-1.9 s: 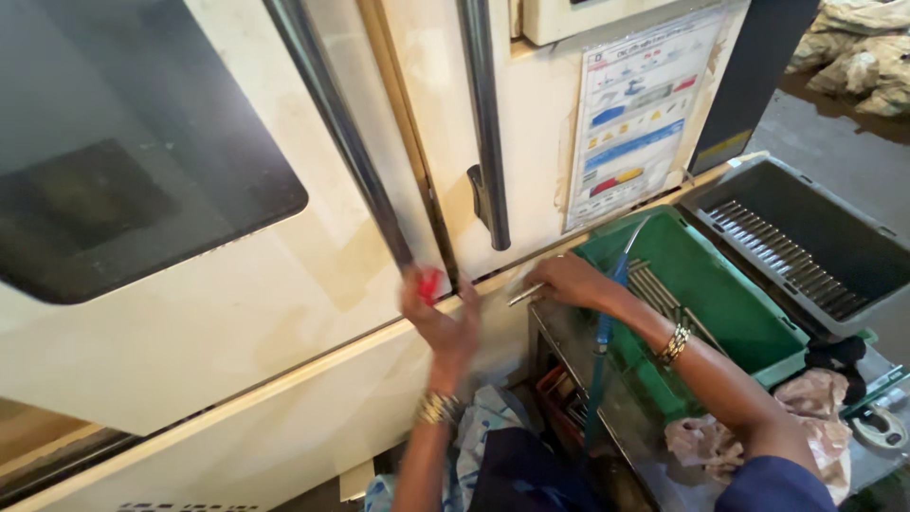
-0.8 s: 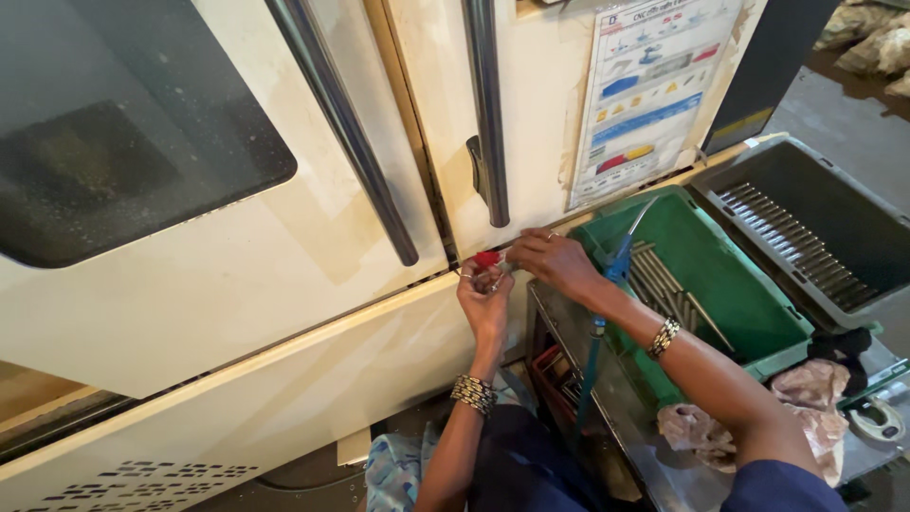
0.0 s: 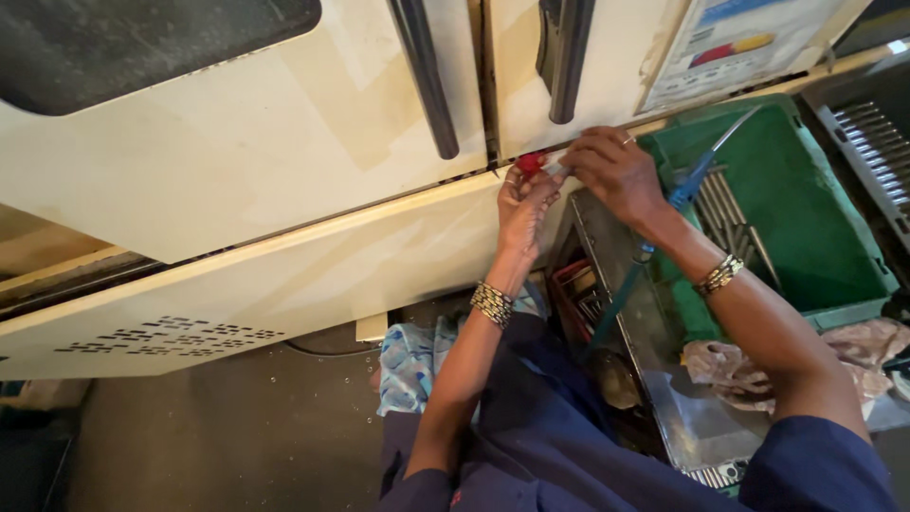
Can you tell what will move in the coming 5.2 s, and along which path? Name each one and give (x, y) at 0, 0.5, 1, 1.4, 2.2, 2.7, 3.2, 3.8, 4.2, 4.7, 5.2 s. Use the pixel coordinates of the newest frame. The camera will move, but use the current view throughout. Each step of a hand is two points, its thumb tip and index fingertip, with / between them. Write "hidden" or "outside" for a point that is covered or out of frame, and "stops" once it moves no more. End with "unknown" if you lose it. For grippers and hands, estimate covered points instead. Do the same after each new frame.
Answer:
shiny metal tube: (560, 175) (567, 163) (554, 179) (555, 172) (552, 174) (552, 181) (555, 183) (552, 177) (553, 201) (428, 214) (230, 330)
left hand: (556, 180)/(541, 160) (549, 189)/(530, 163) (562, 185)/(540, 165) (543, 185)/(531, 169) (521, 168)/(501, 149) (526, 167)/(506, 152) (533, 171)/(509, 156) (544, 182)/(522, 147) (552, 203)/(560, 182) (415, 209)/(424, 179) (193, 343)/(204, 338)
right hand: (578, 174)/(568, 160) (588, 157)/(581, 142) (577, 171)/(568, 158) (576, 168)/(568, 154) (555, 186)/(558, 163) (556, 194)/(561, 175) (565, 198)/(575, 188) (560, 189)/(559, 170) (567, 199)/(564, 184) unknown

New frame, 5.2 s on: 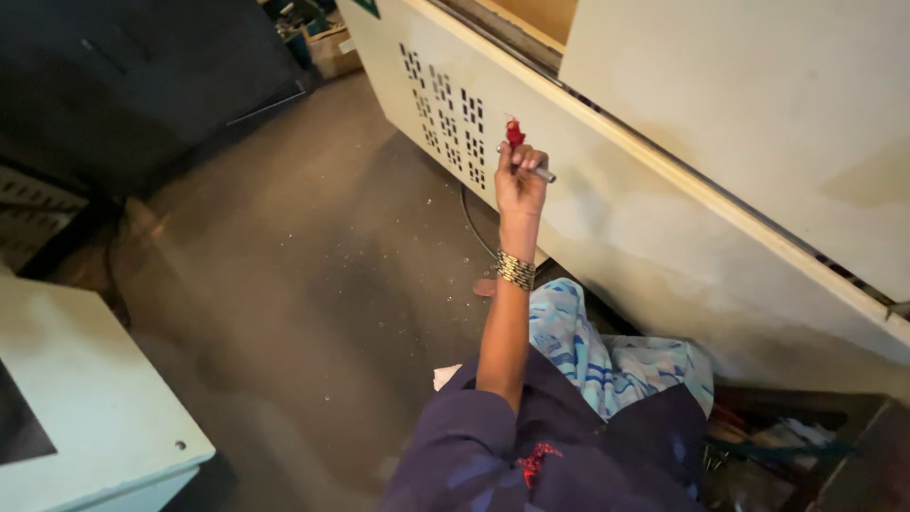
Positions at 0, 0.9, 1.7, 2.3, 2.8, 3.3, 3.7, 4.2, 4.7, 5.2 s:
shiny metal tube: (529, 162) (512, 178) (525, 182) (583, 188) (571, 188) (585, 193) (598, 201) (580, 204) (670, 229) (845, 380)
blue air blow gun: hidden (571, 268) (585, 270) (691, 330) (695, 330) (672, 317) (670, 310) (676, 337) outside outside
left hand: (502, 142)/(513, 147) (494, 153)/(501, 162) (503, 148)/(512, 160) (610, 169)/(612, 172) (574, 161)/(595, 174) (544, 153)/(563, 177) (569, 156)/(592, 168) (579, 169)/(590, 145) (682, 214)/(712, 209) (899, 407)/outside
right hand: (781, 359)/(849, 339) (548, 285)/(565, 249) (564, 288)/(584, 260) (660, 338)/(685, 307) (662, 338)/(692, 304) (640, 335)/(663, 292) (644, 327)/(658, 294) (650, 353)/(682, 316) outside outside

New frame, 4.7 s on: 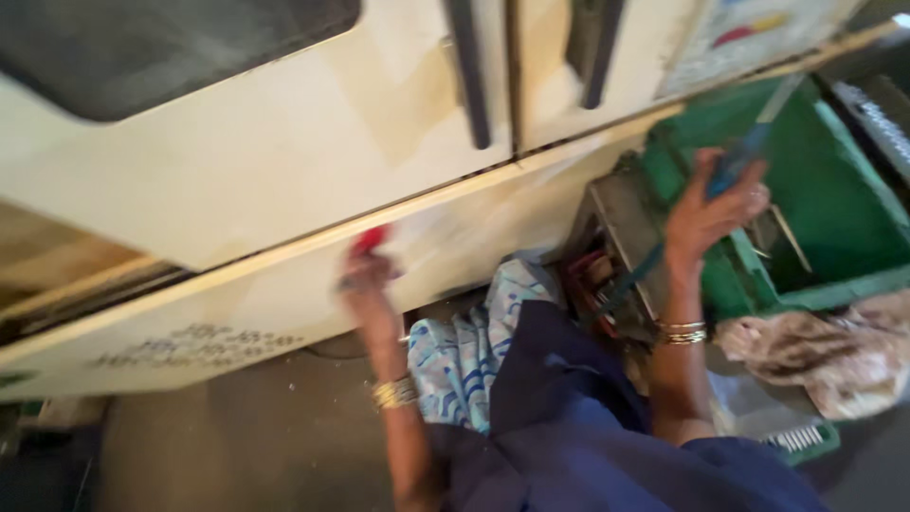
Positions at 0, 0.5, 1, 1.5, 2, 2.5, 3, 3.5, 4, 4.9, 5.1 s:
shiny metal tube: (361, 279) (507, 263) (542, 257) outside outside outside hidden hidden hidden hidden hidden
blue air blow gun: (735, 162) (704, 162) (690, 177) stops
left hand: (348, 270)/(369, 236) (538, 243)/(522, 227) (579, 257)/(562, 224) (466, 106)/(367, 78) outside (459, 18)/outside (464, 22)/outside (470, 19)/outside (465, 34)/(400, 1) (641, 318)/(630, 323) (640, 320)/(654, 321)
right hand: (702, 154)/(741, 155) (664, 179)/(753, 151) (551, 267)/(542, 251) outside outside (906, 173)/outside (781, 204)/(777, 196) (735, 242)/(753, 222) (749, 238)/(756, 234) (834, 345)/(877, 340) (773, 360)/(808, 323)

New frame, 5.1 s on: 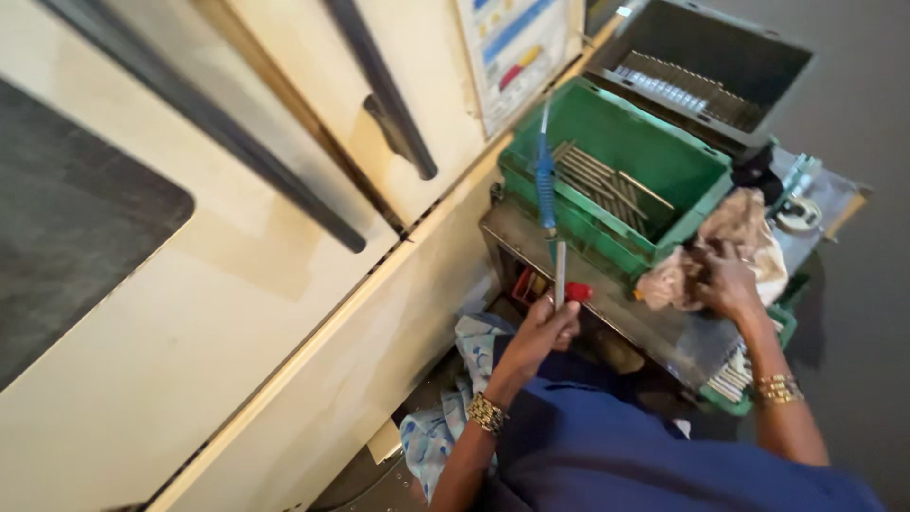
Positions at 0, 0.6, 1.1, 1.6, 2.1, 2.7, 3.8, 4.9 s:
pink patterned rag: (718, 259) (557, 312) (553, 297) (610, 239) (521, 284) (541, 297) (727, 222) (759, 206)
shiny metal tube: (560, 277) hidden hidden (585, 309) (524, 235) (528, 245) (419, 271) (583, 63)
left hand: (573, 305)/(585, 300) (588, 337)/(589, 323) (567, 327)/(567, 315) (583, 333)/(575, 365) (535, 323)/(531, 308) (455, 293)/(439, 269) (380, 271)/(408, 243) (314, 211)/(233, 192)
right hand: (693, 281)/(698, 238) (595, 287)/(580, 275) (562, 287)/(565, 254) (606, 223)/(603, 201) (534, 261)/(512, 265) (569, 323)/(550, 299) (698, 243)/(707, 236) (592, 54)/(584, 71)

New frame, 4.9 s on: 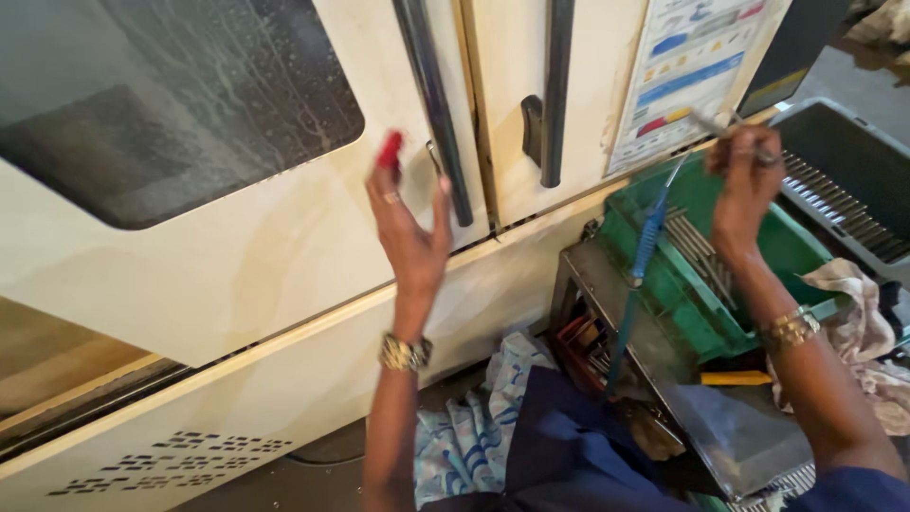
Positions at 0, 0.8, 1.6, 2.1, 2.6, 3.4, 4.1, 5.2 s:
shiny metal tube: (734, 138) (724, 139) (730, 137) (729, 139) (717, 144) (718, 142) (717, 147) (721, 154)
left hand: (446, 179)/(392, 138) (454, 105)/(474, 113) (460, 99)/(472, 118) (459, 96)/(465, 122) (458, 102)/(467, 124) (457, 105)/(459, 120) stops
right hand: (748, 132)/(731, 146) (721, 135)/(720, 132) (724, 135)/(720, 133) (723, 136)/(718, 136) (709, 141)/(708, 139) (711, 140)/(707, 140) (709, 144)/(707, 146) (713, 148)/(709, 147)

